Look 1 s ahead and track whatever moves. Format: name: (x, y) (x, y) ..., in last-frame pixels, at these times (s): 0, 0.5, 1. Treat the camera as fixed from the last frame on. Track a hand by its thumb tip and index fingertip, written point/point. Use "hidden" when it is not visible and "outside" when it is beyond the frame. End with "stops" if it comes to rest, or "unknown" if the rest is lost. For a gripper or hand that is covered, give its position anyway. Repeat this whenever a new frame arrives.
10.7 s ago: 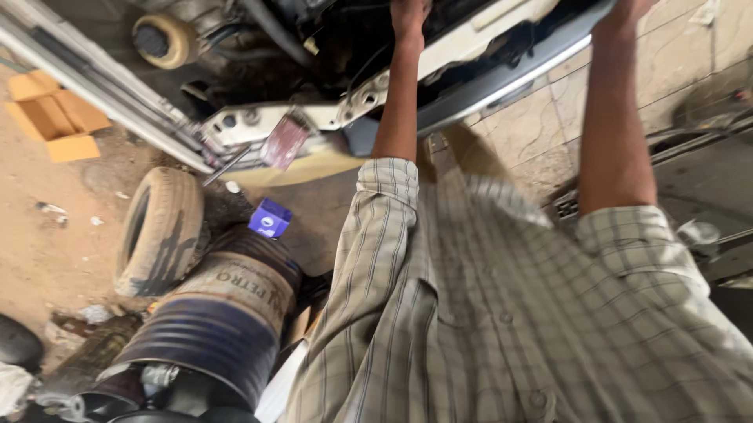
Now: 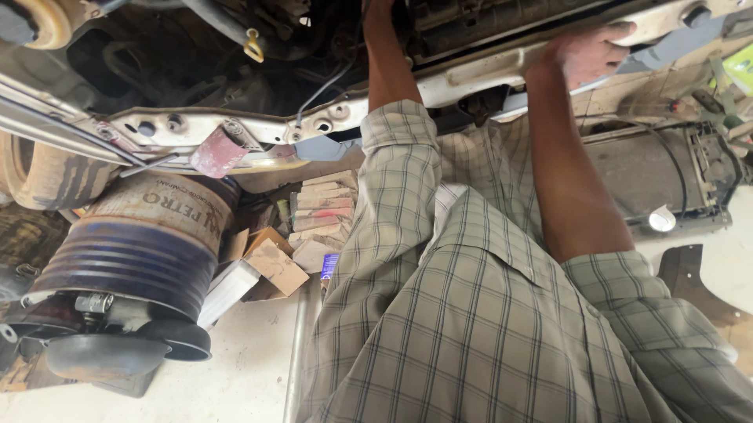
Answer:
right hand: (625, 22)/(629, 39) (628, 6)/(620, 29) outside/(642, 6)

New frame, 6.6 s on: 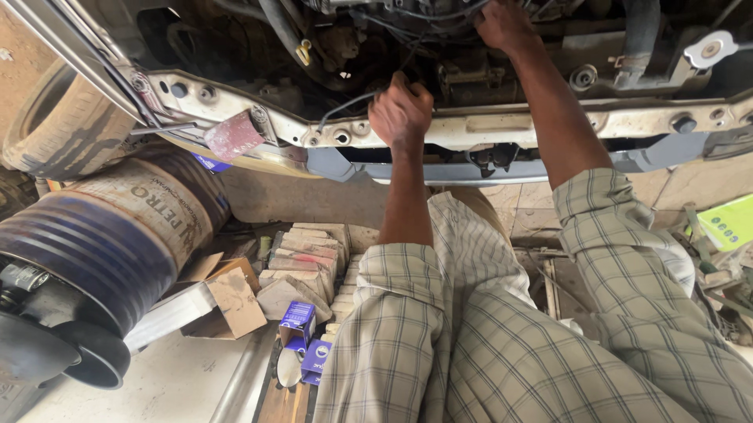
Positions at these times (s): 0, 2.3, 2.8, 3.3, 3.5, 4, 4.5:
black rubber hose: (475, 18) hidden hidden hidden (483, 42) (557, 8) (546, 36)
left hand: (410, 86)/(406, 86) (409, 88)/(404, 86) (410, 87)/(403, 81) (414, 84)/(408, 84) (413, 82)/(407, 81) (410, 80)/(406, 78) (407, 74)/(399, 72)

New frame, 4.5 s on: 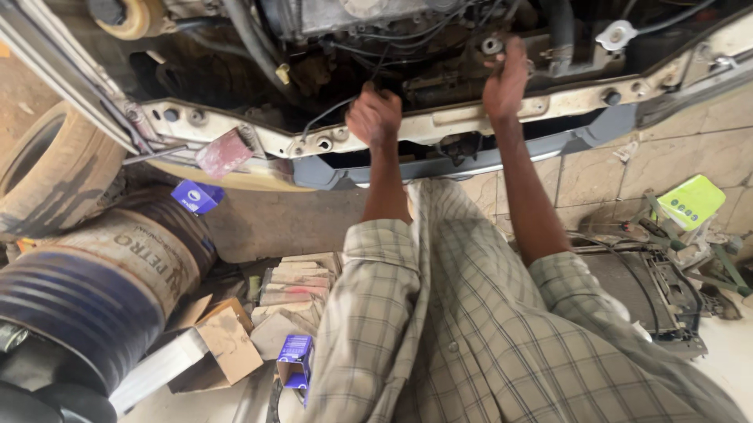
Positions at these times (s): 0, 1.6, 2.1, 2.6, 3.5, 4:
red sandpaper piece: (224, 153) (246, 158) (217, 149) (396, 114) (450, 54) (468, 46)
black rubber hose: (491, 45) (486, 32) hidden hidden (461, 46) (469, 45)
left hand: (379, 90)/(371, 89) (245, 139)/(218, 148) (232, 123)/(218, 123) (398, 73)/(402, 82) (436, 44)/(445, 36) (451, 48)/(471, 12)
right hand: (504, 50)/(507, 25) (498, 49)/(498, 10) unknown

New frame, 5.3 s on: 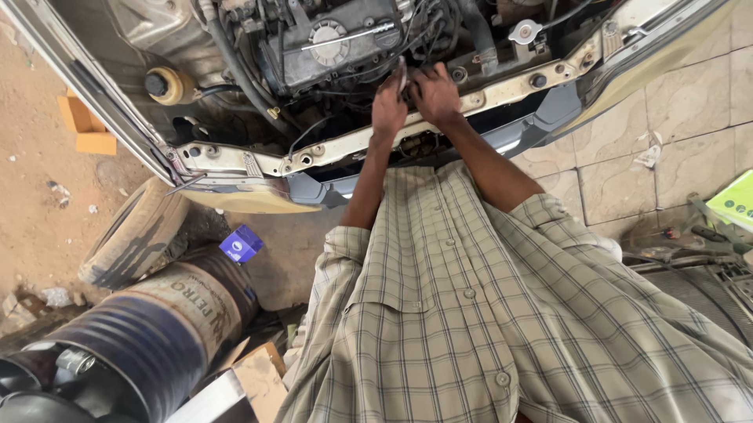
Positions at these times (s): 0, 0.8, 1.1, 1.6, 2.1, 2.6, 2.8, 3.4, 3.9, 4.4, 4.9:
red sandpaper piece: (402, 76) (377, 64) (371, 70) (383, 60) (381, 65) (378, 75) (376, 78) (379, 79) (374, 83) stops
black rubber hose: (414, 80) (406, 61) (403, 74) (399, 77) (404, 71) (399, 85) (399, 78) (400, 87) stops
left hand: (397, 88)/(402, 55) (373, 65)/(377, 40) (364, 58)/(366, 42) (382, 66)/(385, 52) (382, 70)/(384, 55) (379, 78)/(380, 61) (380, 78)/(381, 71) (383, 83)/(384, 85) (380, 81)/(379, 78) (379, 84)/(381, 84) (377, 86)/(378, 85)
right hand: (411, 85)/(410, 68) (401, 63)/(408, 50) (398, 75)/(403, 64) (393, 81)/(398, 70) (394, 76)/(400, 66) (391, 88)/(395, 78) (394, 83)/(399, 74) (395, 97)/(402, 88) (392, 95)/(399, 84) (393, 92)/(400, 84) (390, 96)/(398, 90)

